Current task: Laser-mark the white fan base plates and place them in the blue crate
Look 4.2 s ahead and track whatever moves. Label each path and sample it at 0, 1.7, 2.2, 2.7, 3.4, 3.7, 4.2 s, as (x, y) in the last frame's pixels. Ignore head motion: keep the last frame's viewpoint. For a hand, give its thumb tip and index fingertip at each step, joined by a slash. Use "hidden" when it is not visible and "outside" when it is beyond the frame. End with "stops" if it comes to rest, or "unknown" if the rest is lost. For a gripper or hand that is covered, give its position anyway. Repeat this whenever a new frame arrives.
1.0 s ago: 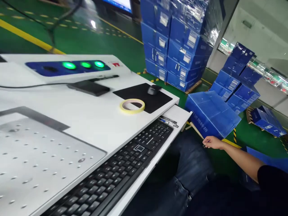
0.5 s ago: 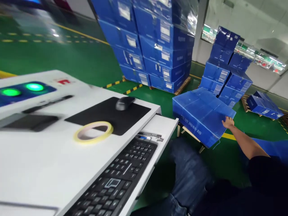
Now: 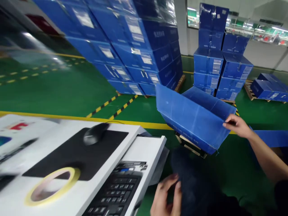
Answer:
blue corrugated plastic crate with flaps: (197, 119) (194, 123) (194, 123) (197, 115) (195, 120) (192, 120) (199, 129)
right hand: (223, 125)/(226, 124) (222, 98)/(227, 93) (219, 102)/(223, 106) (222, 102)/(226, 100) (205, 117)/(207, 115) (207, 107)/(210, 108) (254, 117)/(250, 119)

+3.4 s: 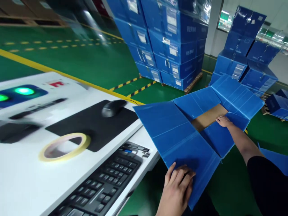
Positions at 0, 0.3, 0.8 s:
blue corrugated plastic crate with flaps: (209, 123) (207, 123) (213, 132)
right hand: (215, 122)/(217, 120) (221, 113)/(223, 114) (273, 138)/(268, 139)

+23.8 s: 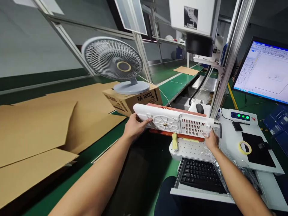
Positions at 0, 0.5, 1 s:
right hand: (206, 134)/(208, 130) (208, 137)/(210, 129) (216, 143)/(219, 136)

